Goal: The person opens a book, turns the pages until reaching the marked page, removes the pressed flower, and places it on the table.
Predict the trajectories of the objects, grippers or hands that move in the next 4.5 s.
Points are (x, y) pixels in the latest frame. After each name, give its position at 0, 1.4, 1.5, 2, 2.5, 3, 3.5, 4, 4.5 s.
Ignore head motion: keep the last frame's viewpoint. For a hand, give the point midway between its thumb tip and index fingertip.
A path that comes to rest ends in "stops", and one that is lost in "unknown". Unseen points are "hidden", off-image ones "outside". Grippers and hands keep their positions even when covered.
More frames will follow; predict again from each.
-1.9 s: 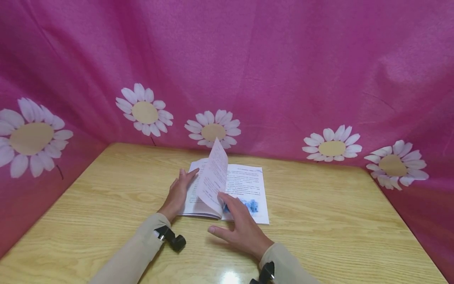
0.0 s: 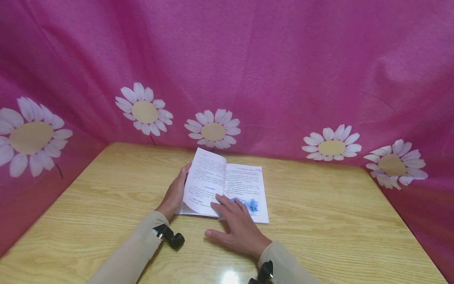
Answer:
left hand: (194, 163) (198, 170) (198, 170) (199, 171) (200, 172) stops

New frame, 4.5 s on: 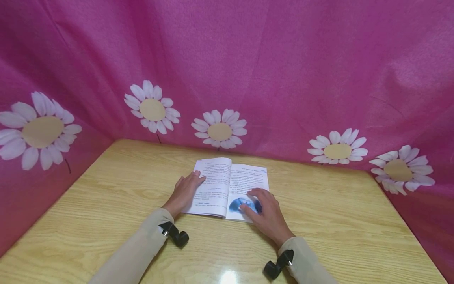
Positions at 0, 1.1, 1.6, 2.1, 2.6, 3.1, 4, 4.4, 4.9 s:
right hand: (246, 198) (252, 201) (252, 202) (251, 203) (252, 202) (251, 202) (253, 199) (254, 198) (256, 195)

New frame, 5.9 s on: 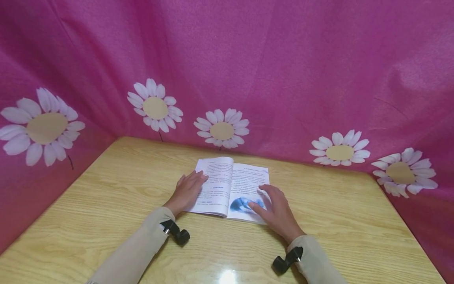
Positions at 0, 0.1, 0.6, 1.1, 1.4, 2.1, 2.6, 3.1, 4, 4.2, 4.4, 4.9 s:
right hand: (256, 192) (255, 191) (260, 184) (262, 184) (259, 184) (247, 179) (250, 172) (264, 171) (223, 190) (221, 192) (220, 194) (247, 196)

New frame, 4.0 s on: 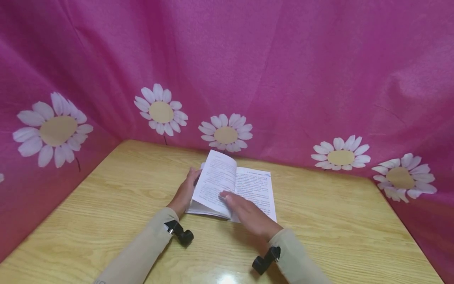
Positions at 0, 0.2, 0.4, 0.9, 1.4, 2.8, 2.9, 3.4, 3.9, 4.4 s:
left hand: (204, 167) (204, 164) (211, 169) (212, 175) (214, 177) (215, 178) (215, 178) (215, 178) (210, 170) (204, 166)
right hand: (228, 193) (226, 194) (224, 197) (250, 199) (265, 203) (265, 200) (264, 204) (244, 202) (230, 207) (226, 211)

